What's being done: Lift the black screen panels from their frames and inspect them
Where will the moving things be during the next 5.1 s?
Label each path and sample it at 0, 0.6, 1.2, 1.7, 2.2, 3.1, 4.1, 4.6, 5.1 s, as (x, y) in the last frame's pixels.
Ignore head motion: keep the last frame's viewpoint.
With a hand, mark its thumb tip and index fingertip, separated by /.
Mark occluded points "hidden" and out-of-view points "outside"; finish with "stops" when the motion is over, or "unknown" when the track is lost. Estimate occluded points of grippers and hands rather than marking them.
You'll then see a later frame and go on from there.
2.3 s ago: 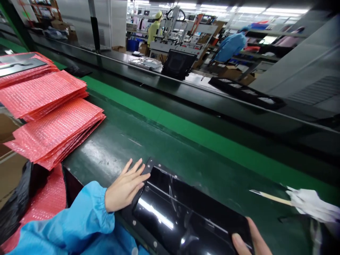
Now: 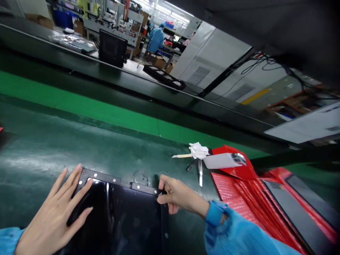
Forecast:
glossy black screen panel: (117, 221) (112, 230) (113, 228) (112, 228) (113, 211) (118, 214) (117, 222) (118, 219) (125, 219)
left hand: (88, 204)/(95, 179) (90, 203)/(95, 175) (55, 251)/(75, 206) (64, 242)/(79, 201) (67, 228)/(78, 191) (69, 211)/(78, 186) (79, 216)/(75, 187) (74, 209)/(79, 186) (76, 210)/(80, 181)
right hand: (157, 198)/(161, 188) (156, 194)/(163, 190) outside/(166, 218) outside/(168, 215) (166, 223)/(160, 199) (147, 174)/(146, 173) (136, 181)/(126, 170) (158, 187)/(153, 170) unknown

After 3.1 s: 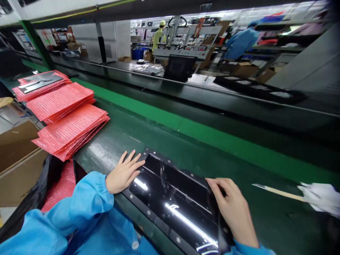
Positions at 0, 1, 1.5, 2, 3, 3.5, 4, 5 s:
glossy black screen panel: (173, 198) (174, 198) (176, 195) (183, 199) (202, 171) (200, 171) (198, 163) (197, 164)
left hand: (138, 172)/(145, 161) (144, 179)/(146, 158) (143, 173)/(149, 158) (146, 171)/(150, 156) (170, 145)/(169, 136) (170, 145)/(168, 136) (165, 139)/(163, 131) (165, 140)/(161, 130)
right hand: (210, 180)/(208, 182) (197, 176)/(187, 163) (227, 191)/(222, 174) unknown

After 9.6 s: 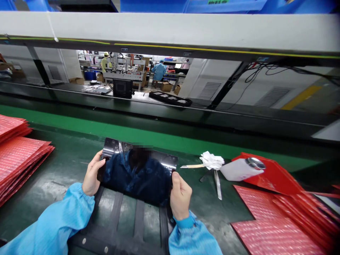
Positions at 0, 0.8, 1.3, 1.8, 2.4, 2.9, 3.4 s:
glossy black screen panel: (138, 172) (138, 172) (137, 173) (136, 173) (140, 174) (136, 176) (131, 171)
right hand: (174, 174)/(170, 185) (173, 173)/(169, 181) (171, 169)/(168, 180) (170, 168)/(166, 178) (174, 167)/(169, 171) (172, 173)/(172, 185) (165, 170)/(163, 180)

